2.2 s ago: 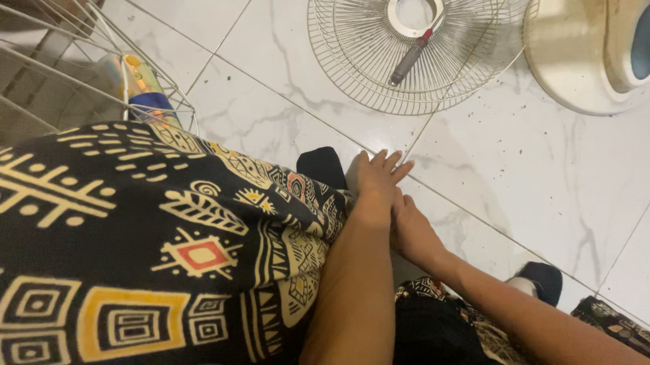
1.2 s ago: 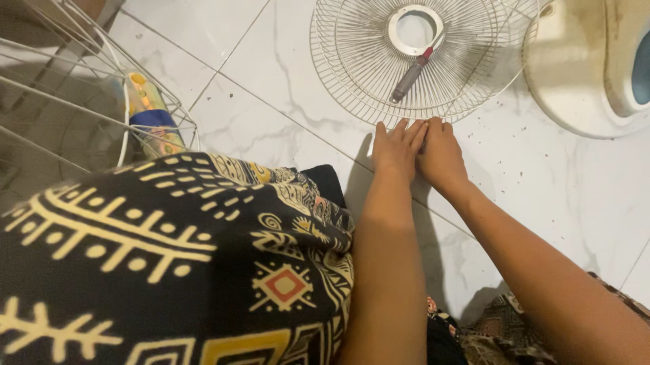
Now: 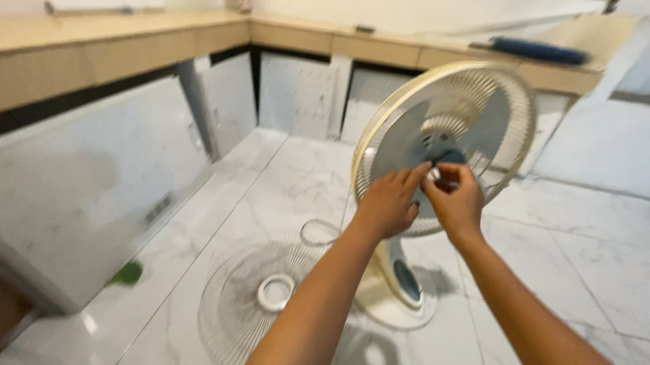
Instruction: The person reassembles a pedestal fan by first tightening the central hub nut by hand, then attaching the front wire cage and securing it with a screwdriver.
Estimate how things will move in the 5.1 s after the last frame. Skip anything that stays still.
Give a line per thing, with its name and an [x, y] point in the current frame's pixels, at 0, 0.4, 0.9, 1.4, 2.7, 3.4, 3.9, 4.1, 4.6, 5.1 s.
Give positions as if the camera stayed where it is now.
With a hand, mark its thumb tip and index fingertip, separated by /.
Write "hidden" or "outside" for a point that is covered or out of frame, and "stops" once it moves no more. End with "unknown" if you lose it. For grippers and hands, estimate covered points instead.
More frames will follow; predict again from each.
silver hub nut: [435, 174] [462, 171] [451, 168] hidden [443, 167] stops
left hand: [415, 207]/[425, 163] [434, 188]/[446, 146] [442, 173]/[451, 146] [433, 185]/[438, 145] [424, 180]/[435, 149] [437, 172]/[435, 148] [445, 172]/[434, 151] [442, 175]/[434, 150] [433, 182]/[434, 147] [429, 183]/[433, 150]
right hand: [425, 178]/[441, 169] [457, 176]/[469, 167] [443, 174]/[457, 158] [441, 177]/[437, 163] [436, 169]/[446, 157] [434, 177]/[449, 159] [449, 172]/[450, 169] [449, 170]/[449, 167] [440, 171]/[457, 164] [435, 171]/[447, 171]

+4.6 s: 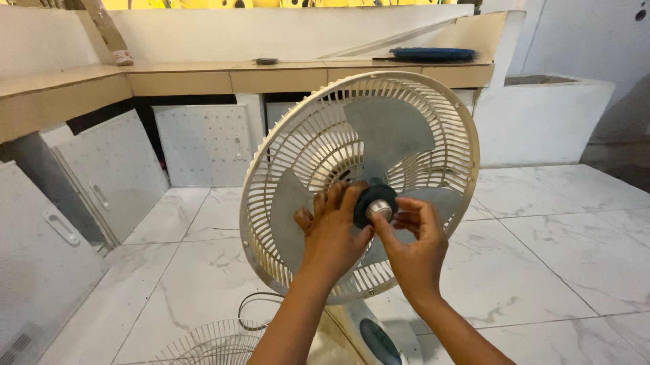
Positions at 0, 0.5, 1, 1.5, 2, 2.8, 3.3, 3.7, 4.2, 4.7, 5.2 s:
silver hub nut: [380, 211] [378, 211] [376, 216] [375, 221] stops
right hand: [378, 216]/[396, 203] [372, 216]/[387, 211] [369, 221]/[380, 206] [368, 222]/[381, 209] [372, 220]/[390, 210] [385, 239]/[379, 209] [395, 239]/[399, 201] [380, 245]/[360, 228] [372, 249]/[355, 230] [381, 234]/[392, 209] [368, 231]/[375, 214]

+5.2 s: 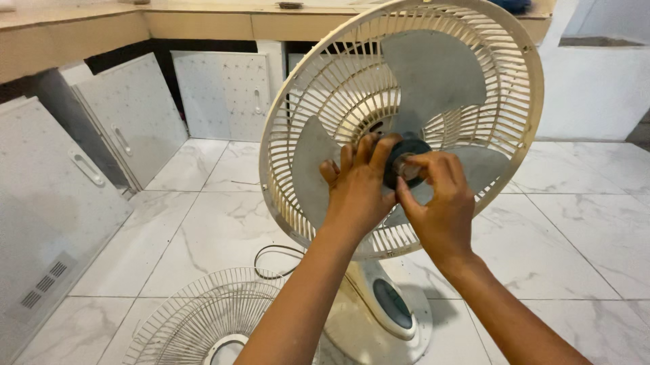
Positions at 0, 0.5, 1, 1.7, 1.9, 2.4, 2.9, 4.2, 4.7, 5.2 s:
front wire fan cage: [216, 331] [216, 331] [216, 331] [216, 331] [216, 331] [216, 331] [216, 331] [184, 349] [246, 345] [386, 216]
red-collared screwdriver: hidden hidden hidden hidden outside outside hidden [213, 269] [294, 201] [560, 112]
left hand: [400, 191]/[396, 142] [395, 190]/[396, 141] [390, 197]/[377, 141] [383, 155]/[398, 83] [335, 177]/[343, 104] [201, 331]/[185, 271] outside [191, 336]/[189, 349] [176, 238]/[173, 277] [327, 52]/[320, 113]
right hand: [401, 180]/[412, 161] [397, 184]/[413, 157] [397, 177]/[406, 157] [389, 151]/[414, 82] [338, 179]/[360, 101] [200, 330]/[197, 264] outside [209, 295]/[216, 278] [268, 236]/[287, 211] [511, 187]/[525, 118]

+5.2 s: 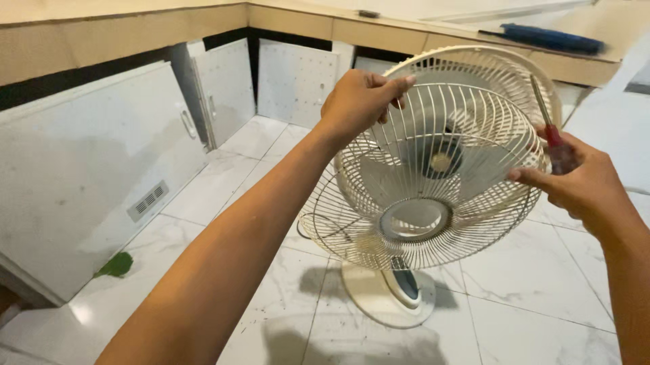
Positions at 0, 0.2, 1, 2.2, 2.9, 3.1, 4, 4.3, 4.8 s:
front wire fan cage: [421, 188] [452, 167] [481, 131] [466, 139] [460, 141] [458, 142] [460, 138] [460, 138] [455, 148]
red-collared screwdriver: [554, 137] [591, 157] [560, 197] [552, 200] [551, 195] [550, 191] [552, 190] [553, 190] [556, 176]
left hand: [414, 79]/[400, 110] [443, 55]/[425, 88] [480, 83]/[454, 49] [479, 86]/[447, 42] [472, 87]/[442, 47] [476, 82]/[446, 45] [478, 94]/[452, 39] [476, 93]/[449, 39] [468, 101]/[453, 36]
right hand: [509, 179]/[532, 138] [542, 181]/[570, 158] [529, 191]/[552, 174] [522, 191]/[539, 179] [524, 186]/[542, 179] [524, 181]/[537, 179] [525, 179]/[542, 181] [525, 179]/[542, 183] [524, 169]/[547, 163]

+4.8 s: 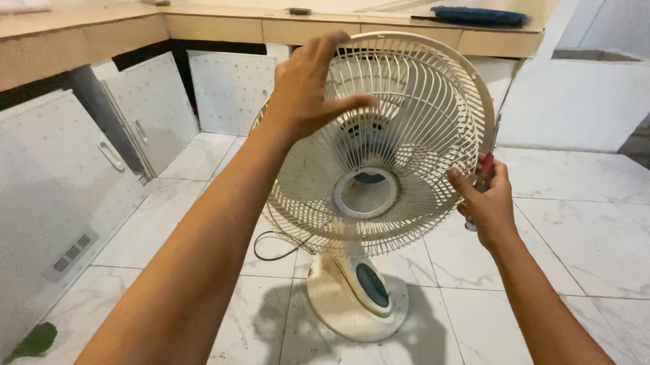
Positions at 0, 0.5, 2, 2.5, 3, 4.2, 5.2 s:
front wire fan cage: [368, 164] [364, 187] [381, 151] [381, 148] [374, 147] [374, 153] [372, 158]
red-collared screwdriver: [484, 172] [475, 197] [490, 174] [490, 194] [498, 178] [479, 72] [491, 80]
left hand: [375, 108]/[345, 36] [342, 181]/[296, 121] [389, 121]/[333, 59] [371, 118]/[325, 39] [356, 117]/[315, 55] [362, 112]/[317, 50] [355, 128]/[321, 51]
right hand: [451, 171]/[475, 159] [438, 202]/[463, 189] [475, 159]/[478, 162] [488, 162]/[479, 174] [479, 170]/[483, 170] [434, 115]/[474, 61] [451, 104]/[471, 83]

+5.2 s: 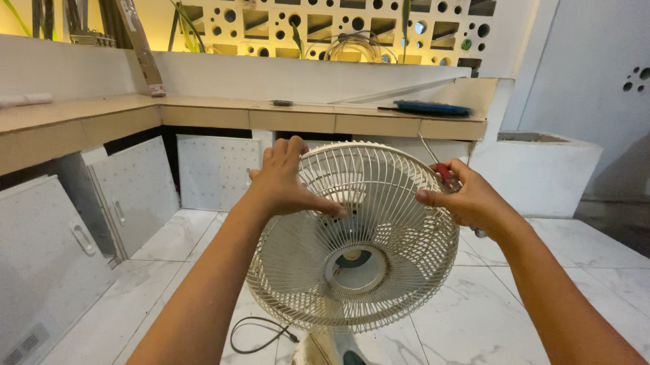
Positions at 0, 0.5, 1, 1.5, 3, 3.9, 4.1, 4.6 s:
red-collared screwdriver: [447, 176] [426, 162] [377, 146] [377, 147] [288, 189] [289, 212] stops
left hand: [337, 218]/[306, 153] [351, 215]/[309, 156] [314, 205]/[287, 163] [315, 212]/[287, 160] [279, 290]/[262, 254] [247, 256]/[279, 243] [245, 257]/[281, 243] [242, 257]/[274, 241]
right hand: [417, 197]/[432, 176] [392, 203]/[416, 160] [358, 203]/[377, 138] [361, 200]/[379, 142] [305, 238]/[293, 160] [299, 254]/[289, 164] [299, 251]/[292, 166] [301, 253]/[295, 166]

